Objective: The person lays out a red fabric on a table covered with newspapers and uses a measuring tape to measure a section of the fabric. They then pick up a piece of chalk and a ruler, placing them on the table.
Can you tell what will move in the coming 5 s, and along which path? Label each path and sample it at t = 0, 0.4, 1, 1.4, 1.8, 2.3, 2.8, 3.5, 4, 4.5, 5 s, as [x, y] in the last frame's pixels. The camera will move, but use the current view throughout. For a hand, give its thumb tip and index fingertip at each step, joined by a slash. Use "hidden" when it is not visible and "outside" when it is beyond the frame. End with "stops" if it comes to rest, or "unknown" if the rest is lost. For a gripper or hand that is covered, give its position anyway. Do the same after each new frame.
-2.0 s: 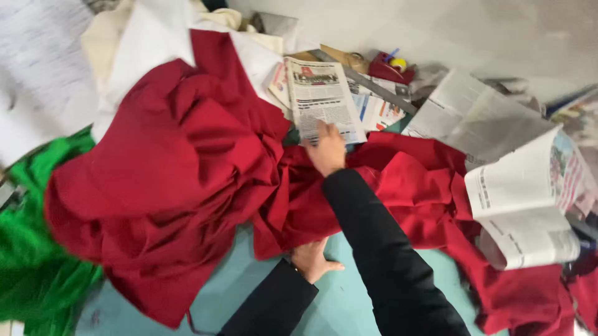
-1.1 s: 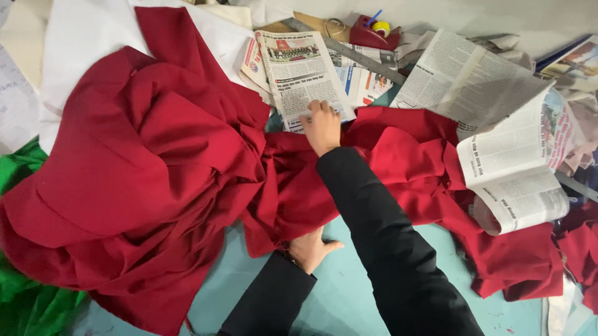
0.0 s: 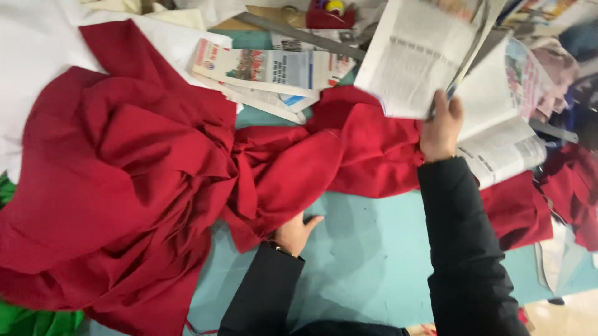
newspaper bodice pattern: [425, 54] [392, 155] [399, 172] [393, 196] [428, 243] [403, 266] [392, 255] [397, 253] [414, 283] [339, 277] [344, 274]
left hand: [327, 213]/[302, 196] [325, 211]/[302, 191] [375, 214]/[360, 206] [394, 234]/[383, 234] [424, 291]/[427, 294] [383, 255]/[365, 237] [377, 272]/[348, 257] [387, 272]/[366, 247] outside/[306, 307] outside/[289, 310] [373, 263]/[370, 233]
right hand: [439, 93]/[440, 98] [416, 188]/[421, 189] [420, 190]/[433, 176] [373, 189]/[372, 147] [414, 230]/[399, 188] [414, 256]/[398, 223] [372, 266]/[379, 239] [399, 240]/[399, 235] [553, 258]/[555, 271] [419, 286]/[416, 284] [429, 296]/[425, 292]

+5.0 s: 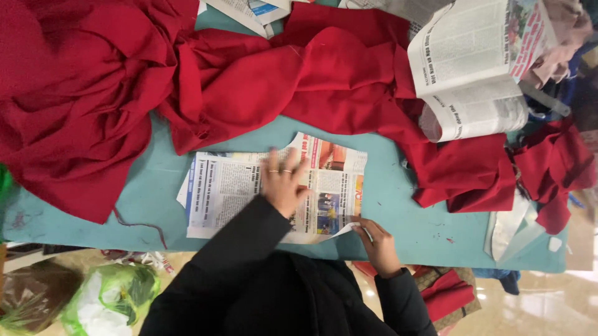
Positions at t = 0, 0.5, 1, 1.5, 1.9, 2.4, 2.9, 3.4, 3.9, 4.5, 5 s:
newspaper bodice pattern: [276, 194] [269, 193] [179, 192] [302, 189] [310, 200] [303, 200] stops
left hand: [311, 193]/[310, 159] [196, 198]/[162, 185] [91, 227]/[77, 226] [382, 221]/[382, 214] [336, 222]/[338, 204] [275, 220]/[282, 188] [225, 73]/[220, 63] outside/[247, 0] outside [280, 62]/[264, 15] [330, 226]/[335, 201]
right hand: [355, 228]/[352, 225] [348, 219]/[345, 211] [316, 224]/[312, 210] [402, 192]/[385, 176] [385, 201]/[397, 184] [361, 184]/[376, 158] [359, 188]/[378, 162] [350, 176]/[365, 150] [338, 171]/[349, 148] [359, 198]/[376, 174] [455, 161]/[442, 156]

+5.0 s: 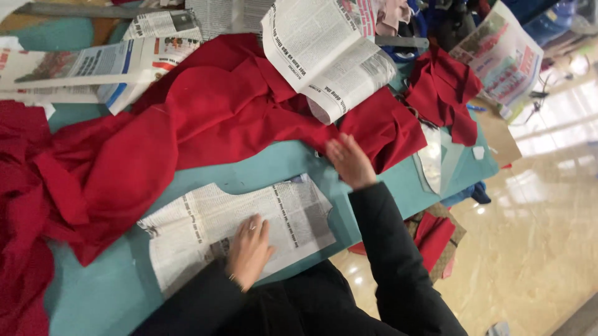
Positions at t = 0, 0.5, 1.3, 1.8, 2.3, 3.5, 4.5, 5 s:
newspaper bodice pattern: [238, 231] [238, 231] [238, 231] [238, 231] [238, 231] [249, 222] [261, 221] [265, 218]
large red fabric: [42, 196] [42, 196] [42, 196] [42, 196] [42, 196] [42, 196] [42, 196] [31, 202]
large curled newspaper sheets: [327, 54] [326, 44] outside outside [275, 50] [285, 58] stops
left hand: [275, 249]/[266, 224] [298, 208]/[290, 175] [301, 211]/[288, 175] [298, 212]/[284, 175] [299, 211]/[283, 179] [185, 275]/[152, 270] outside outside
right hand: [349, 135]/[342, 134] [352, 65]/[338, 83] [445, 13]/[457, 16] [342, 43]/[336, 47] [289, 128]/[280, 103] [292, 180]/[288, 158] [310, 159]/[322, 165] [310, 164]/[318, 159]

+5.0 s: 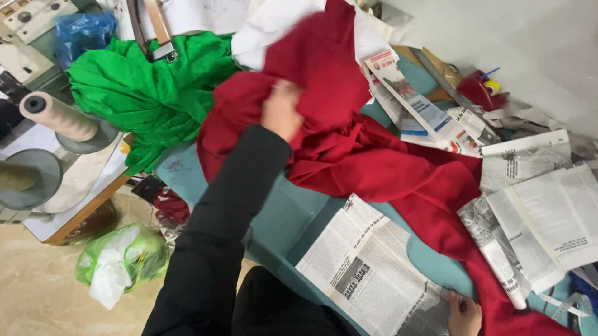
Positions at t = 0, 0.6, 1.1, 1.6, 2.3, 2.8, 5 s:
newspaper bodice pattern: [376, 275] [360, 275] [368, 253] [379, 254] [386, 262] [382, 253] [382, 253]
large red fabric: [299, 112] [322, 138] [262, 106] stops
left hand: [295, 107]/[301, 95] [304, 101]/[307, 93] [290, 92]/[289, 78] [382, 273]/[402, 255] [397, 295]/[430, 260] [423, 335]/[461, 301] [474, 315]/[497, 265]
right hand: [450, 291]/[457, 295] [442, 287]/[446, 295] [452, 273]/[453, 279] [448, 274]/[445, 279] [487, 310]/[486, 313] outside outside

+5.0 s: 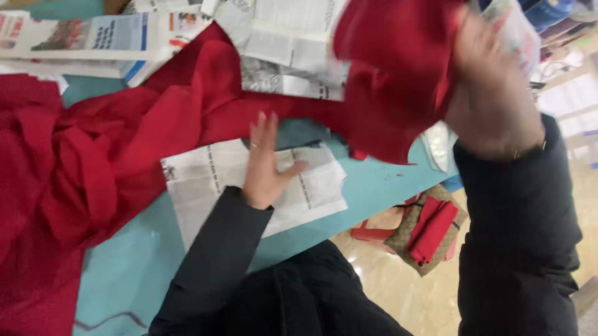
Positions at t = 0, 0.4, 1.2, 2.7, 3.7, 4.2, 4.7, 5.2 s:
large red fabric: [65, 177] [65, 177] [65, 177] [65, 177] [65, 177] [156, 143] [145, 145] [136, 150]
cut red fabric piece with chalk lines: [397, 75] [271, 212] [194, 255] [249, 209] [274, 208] [262, 205] stops
left hand: [307, 166]/[274, 119] [268, 234]/[268, 199] [91, 292]/[73, 272] [245, 187]/[236, 156] [276, 193]/[271, 158] [336, 198]/[337, 161] stops
right hand: [547, 152]/[538, 120] [319, 147]/[312, 141] [322, 226]/[332, 219] [319, 164]/[329, 143] [361, 202]/[370, 183] [385, 146]/[411, 111] [424, 16]/[421, 10] [362, 154]/[367, 134]

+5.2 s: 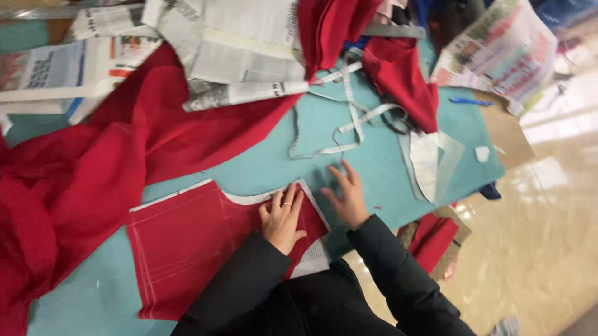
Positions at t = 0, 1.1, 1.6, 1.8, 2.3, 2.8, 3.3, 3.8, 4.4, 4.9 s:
clear plastic set square: [445, 161] [457, 161] [504, 148] [511, 144] [334, 197] [340, 193] stops
white measuring tape: [353, 117] [353, 117] [353, 117] [353, 117] [353, 117] [353, 117] [345, 92] [335, 60] [339, 44] [369, 65]
left hand: [304, 235]/[301, 193] [319, 239]/[305, 198] [318, 240]/[303, 195] [310, 237]/[300, 192] [284, 216]/[293, 190] [292, 230]/[295, 211] [303, 220]/[299, 192] [305, 213]/[300, 187] [299, 211]/[292, 183] [301, 218]/[296, 188]
right hand: [326, 187]/[331, 165] [462, 152]/[477, 153] [549, 156]/[544, 161] [594, 159]/[583, 162] [359, 163]/[362, 150] [364, 130]/[365, 115] [357, 67]/[360, 67] [369, 29]/[362, 36] outside [366, 82]/[383, 60]

